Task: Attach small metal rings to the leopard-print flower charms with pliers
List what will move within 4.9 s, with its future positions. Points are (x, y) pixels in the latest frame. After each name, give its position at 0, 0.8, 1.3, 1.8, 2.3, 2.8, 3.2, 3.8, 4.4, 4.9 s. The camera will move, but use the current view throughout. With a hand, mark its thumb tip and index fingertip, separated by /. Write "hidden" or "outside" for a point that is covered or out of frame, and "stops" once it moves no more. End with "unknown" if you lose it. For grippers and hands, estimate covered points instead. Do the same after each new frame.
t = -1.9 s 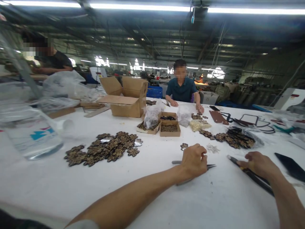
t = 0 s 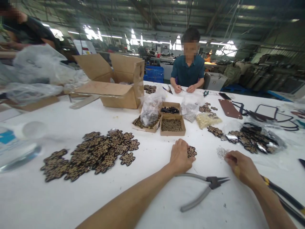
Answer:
grey-handled pliers: (210, 183) (210, 183) (213, 182) (212, 178) (212, 166) (206, 161) (207, 164) (208, 161) (210, 162) (207, 163)
small metal ring: hidden (219, 154) (218, 159) (222, 156) hidden hidden hidden (222, 151) (228, 149) (228, 148)
left hand: (194, 159)/(190, 150) (192, 153)/(194, 147) (225, 205)/(209, 179) (214, 185)/(207, 177) (216, 168)/(208, 166) (207, 163)/(210, 163) (207, 167)/(210, 168) (204, 162)/(210, 165) (201, 174)/(217, 168) (213, 170)/(216, 170)
right hand: (228, 160)/(228, 160) (221, 153)/(221, 155) (221, 162)/(221, 164) (224, 160)/(222, 159) (220, 169)/(210, 156) (217, 164)/(217, 163) (218, 167)/(218, 166) (226, 150)/(224, 147) (234, 149)/(232, 145) (234, 149)/(232, 146)

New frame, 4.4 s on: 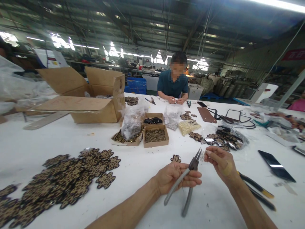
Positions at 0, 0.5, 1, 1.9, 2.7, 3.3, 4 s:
grey-handled pliers: (192, 168) (190, 170) (195, 179) (195, 183) (196, 188) (195, 181) (197, 179)
small metal ring: (205, 153) (205, 152) (207, 155) (206, 162) (209, 167) (205, 162) (206, 162)
left hand: (183, 182)/(196, 172) (192, 175)/(196, 175) (196, 187)/(203, 188) (194, 192)/(204, 192) (194, 197)/(206, 199) (193, 193)/(202, 192) (184, 187)/(197, 186)
right hand: (209, 152)/(208, 149) (209, 153)/(208, 149) (210, 154)/(209, 151) (209, 161)/(206, 159) (212, 167)/(206, 165) (209, 172)/(203, 162) (209, 163)/(206, 160)

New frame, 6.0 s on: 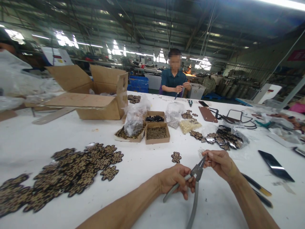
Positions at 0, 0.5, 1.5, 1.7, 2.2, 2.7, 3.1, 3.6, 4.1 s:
left hand: (186, 191)/(192, 182) (184, 192)/(194, 184) (185, 193)/(196, 184) (184, 193)/(197, 184) (188, 197)/(190, 185) (188, 199)/(189, 186) (192, 198)/(190, 186) (193, 196)/(192, 188) (193, 196)/(194, 192)

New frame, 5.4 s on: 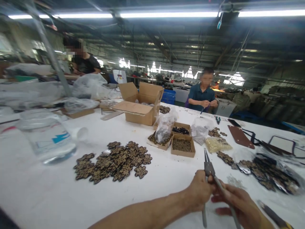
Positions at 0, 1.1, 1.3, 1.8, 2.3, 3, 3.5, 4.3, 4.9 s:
grey-handled pliers: (210, 172) (206, 175) (206, 175) (205, 175) (208, 175) (208, 176) (208, 176) (208, 176) (217, 170)
left hand: (221, 190)/(218, 185) (212, 186)/(218, 187) (214, 184)/(217, 189) (219, 184)/(216, 188) (222, 188)/(218, 189) (221, 189)/(216, 187) (222, 189)/(215, 187) (221, 189)/(216, 187) (222, 192)/(232, 190)
right hand: (224, 191)/(216, 188) (213, 196)/(201, 195) (212, 196)/(200, 193) (211, 197)/(199, 197) (214, 197)/(200, 197) (209, 203)/(202, 199) (208, 202)/(201, 200) (209, 201)/(201, 199) (218, 201)/(203, 191)

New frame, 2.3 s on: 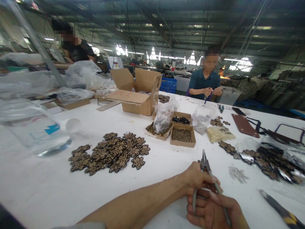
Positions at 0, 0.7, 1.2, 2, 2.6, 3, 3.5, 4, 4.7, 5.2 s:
grey-handled pliers: (205, 169) (205, 170) (206, 170) (205, 170) (216, 164) (216, 164) (221, 177) (224, 186) (227, 190) (221, 182)
left hand: (221, 183)/(216, 182) (220, 184)/(214, 181) (220, 184)/(213, 180) (220, 184)/(213, 180) (220, 188)/(232, 186) (212, 182)/(227, 188) (214, 199)/(229, 206) (210, 200)/(228, 219) (211, 203)/(227, 222) (209, 195)/(226, 214)
right hand: (211, 193)/(196, 193) (206, 199)/(198, 195) (205, 198)/(197, 195) (205, 197)/(197, 194) (215, 198)/(200, 187) (251, 182)/(248, 183) (246, 181)/(245, 179) (248, 172)/(248, 177) (255, 172)/(254, 178) (263, 167)/(262, 169)

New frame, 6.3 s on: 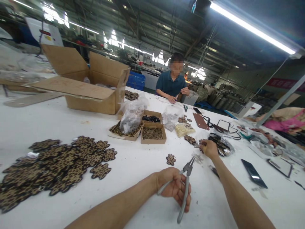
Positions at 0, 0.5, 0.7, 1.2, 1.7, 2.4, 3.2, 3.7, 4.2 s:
grey-handled pliers: (187, 171) (189, 169) (190, 170) (192, 168) (191, 169) (192, 174) (192, 175) (194, 177) (194, 178)
leopard-print flower charm: (202, 144) (202, 151) (202, 153) (216, 157) (215, 160) (206, 157) (206, 158) (207, 160) (210, 161)
left hand: (179, 185)/(190, 194) (180, 186)/(193, 194) (181, 185)/(194, 192) (183, 183)/(196, 189) (182, 185)/(194, 191) (180, 189)/(193, 198) (178, 190)/(194, 199) (180, 191)/(194, 201) (181, 188)/(192, 203)
right hand: (200, 145)/(202, 143) (205, 149)/(204, 148) (204, 151)/(204, 149) (216, 155)/(218, 154) (215, 156)/(220, 159) (209, 155)/(209, 150) (210, 156)/(208, 152) (211, 157)/(208, 153) (210, 161)/(209, 159)

